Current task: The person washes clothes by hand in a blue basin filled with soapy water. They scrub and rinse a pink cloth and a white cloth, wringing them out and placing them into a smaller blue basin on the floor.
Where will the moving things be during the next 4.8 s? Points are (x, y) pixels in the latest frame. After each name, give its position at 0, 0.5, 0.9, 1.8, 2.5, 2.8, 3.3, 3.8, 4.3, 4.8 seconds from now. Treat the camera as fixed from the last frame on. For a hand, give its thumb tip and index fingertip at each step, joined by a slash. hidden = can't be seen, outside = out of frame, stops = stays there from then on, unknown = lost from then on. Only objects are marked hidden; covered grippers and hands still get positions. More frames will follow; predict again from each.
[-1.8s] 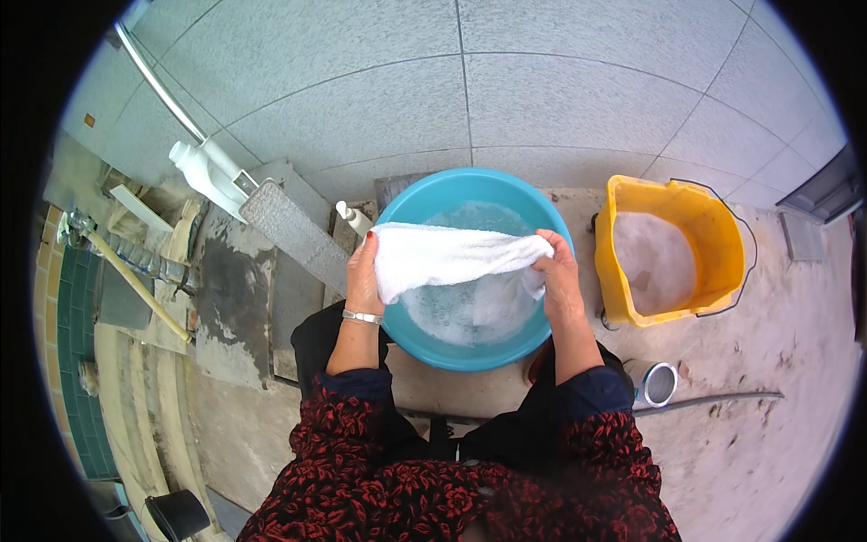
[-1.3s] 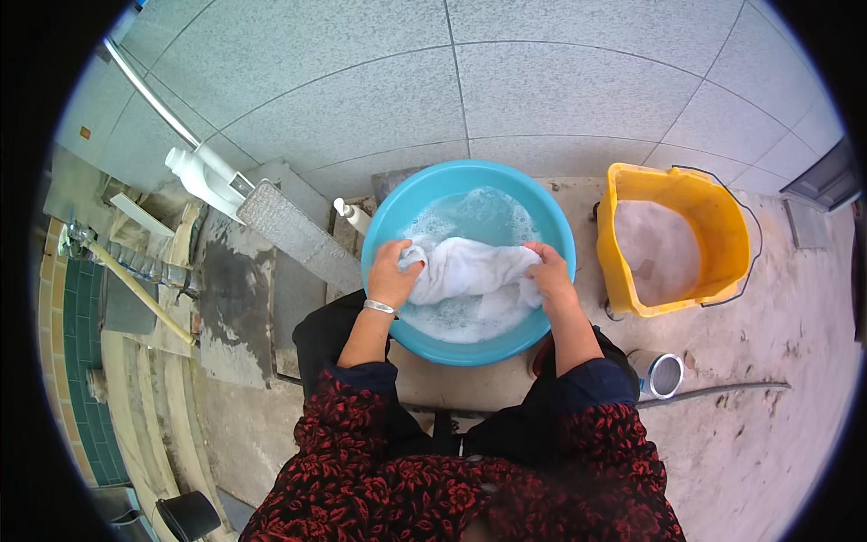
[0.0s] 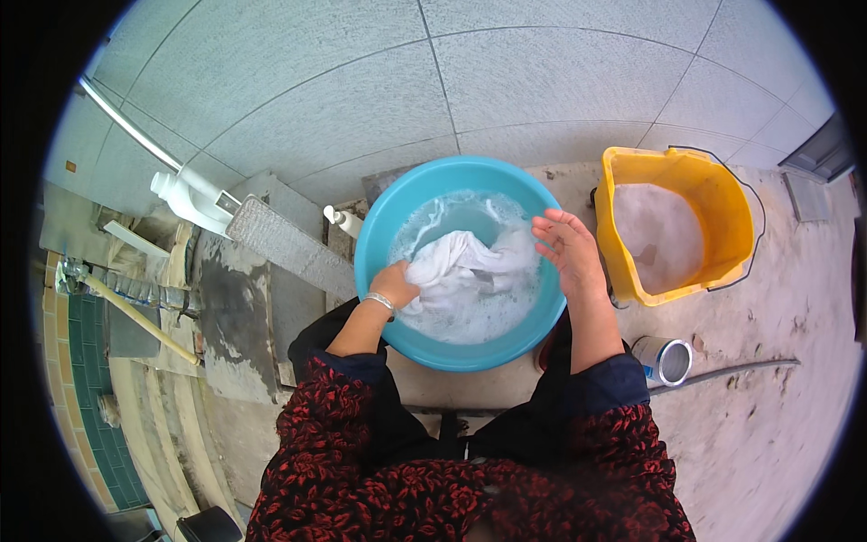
white cloth: (463, 259) (466, 259) (466, 260) (445, 161) (463, 265) (462, 262) (482, 258) (485, 269) (478, 260) (480, 262)
left hand: (420, 289)/(408, 264) (457, 269)/(425, 234) (456, 267)/(442, 257) (417, 136)/(408, 117) (465, 318)/(478, 275) (468, 308)/(485, 272) (481, 260)/(470, 254) (482, 265)/(480, 258) (490, 267)/(493, 260) (488, 265)/(487, 258)
right hand: (554, 229)/(549, 215) (559, 231)/(555, 220) (561, 231)/(555, 221) (577, 231)/(570, 219) (579, 237)/(572, 225) (566, 236)/(557, 225) (555, 238)/(548, 230) (508, 263)/(505, 259) (501, 260)/(503, 259) (505, 252)/(504, 254)

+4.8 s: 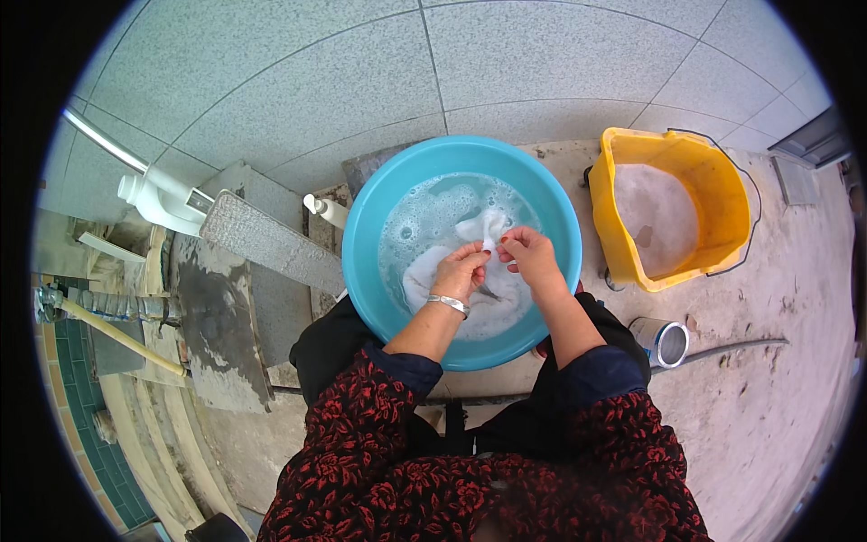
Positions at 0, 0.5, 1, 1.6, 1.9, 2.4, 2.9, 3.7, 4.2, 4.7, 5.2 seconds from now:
white cloth: (477, 249) (483, 262) (474, 256) (474, 256) (474, 256) (466, 256) (466, 256) (473, 260) (456, 193) (458, 255) (490, 269)
left hand: (487, 253)/(485, 245) (464, 260)/(465, 251) (447, 287)/(449, 279) (447, 289)/(448, 281) (456, 300)/(456, 292) (472, 323)/(467, 284) (471, 313)/(477, 295) (443, 264)/(451, 249) (413, 171)/(450, 141) (440, 266)/(427, 240) (480, 259)/(478, 243)
right hand: (505, 239)/(503, 241) (549, 226)/(544, 231) (615, 249)/(607, 246) (619, 253)/(607, 252) (660, 241)/(604, 230) (656, 238)/(614, 227) (651, 234)/(617, 234) (609, 216)/(588, 222) (488, 254)/(503, 190) (515, 232)/(527, 212) (512, 225)/(511, 231)

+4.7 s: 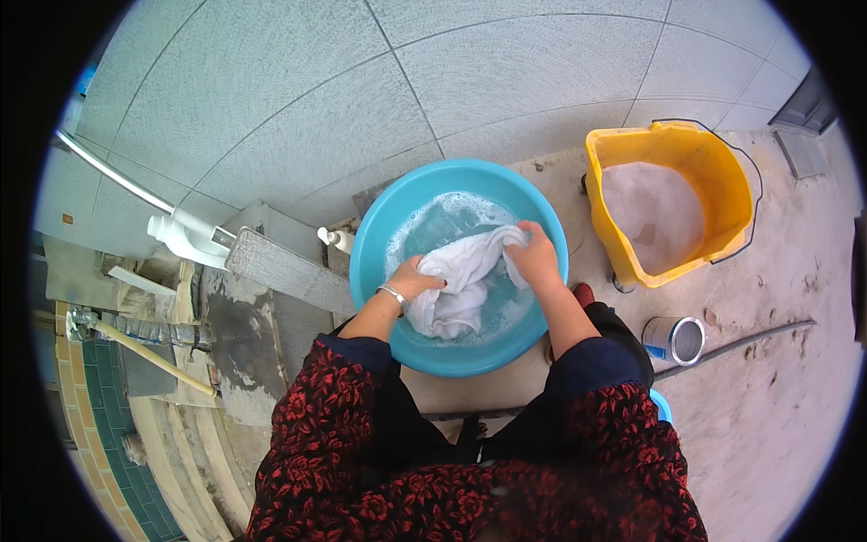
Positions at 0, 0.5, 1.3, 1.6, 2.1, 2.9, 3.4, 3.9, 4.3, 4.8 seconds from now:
white cloth: (461, 271) (493, 282) (483, 258) (481, 263) (455, 238) (434, 266) (466, 273) (449, 227) (456, 269) (426, 217)
left hand: (443, 282)/(432, 260) (481, 273)/(479, 259) (444, 215)/(442, 224) (447, 262)/(436, 249) (405, 236)/(428, 212) (394, 226)/(404, 237) (423, 262)/(418, 245) (426, 220)/(445, 177) (453, 317)/(476, 307) (393, 205)/(405, 139)
right hand: (510, 244)/(521, 225) (507, 238)/(511, 244) (507, 230)/(505, 228) (512, 254)/(528, 248) (502, 234)/(457, 245) (455, 246)/(458, 239) (502, 233)/(509, 213) (523, 222)/(529, 213) (521, 224)/(524, 215) (456, 269)/(482, 182)

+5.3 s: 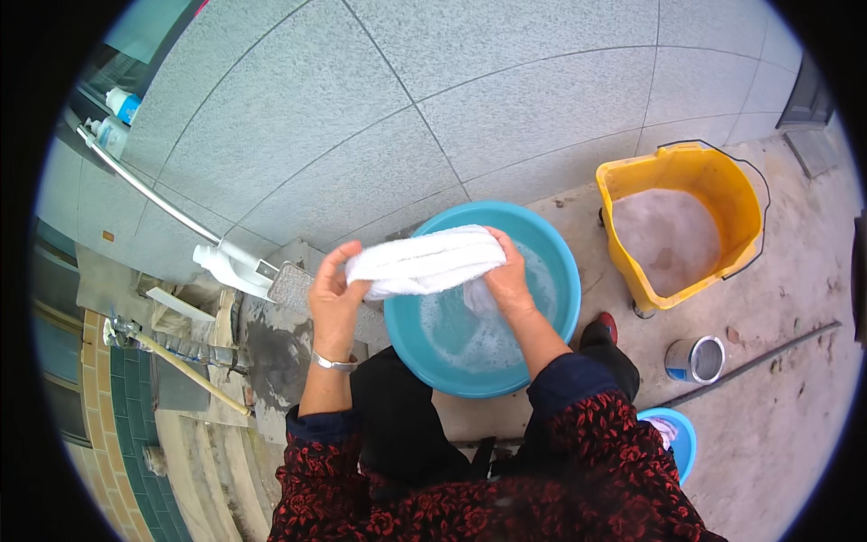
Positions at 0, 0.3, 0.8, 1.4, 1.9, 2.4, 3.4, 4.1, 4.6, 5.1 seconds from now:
white cloth: (431, 262) (459, 272) (440, 275) (469, 275) (443, 277) (471, 293) (465, 305) (470, 279) (450, 283) (454, 298)
left hand: (371, 278)/(356, 242) (468, 306)/(433, 246) (416, 261)/(437, 247) (428, 245)/(454, 251) (402, 231)/(437, 229) (470, 265)/(463, 262) (479, 276)/(473, 270) (488, 286)/(485, 271) (366, 236)/(428, 207) (450, 242)/(465, 245)
right hand: (467, 257)/(479, 228) (462, 268)/(463, 238) (446, 271)/(459, 225) (456, 276)/(463, 269) (452, 282)/(436, 282) (448, 319)/(476, 293) (447, 329)/(452, 319) (491, 259)/(470, 275) (486, 280)/(444, 279) (453, 298)/(447, 288)

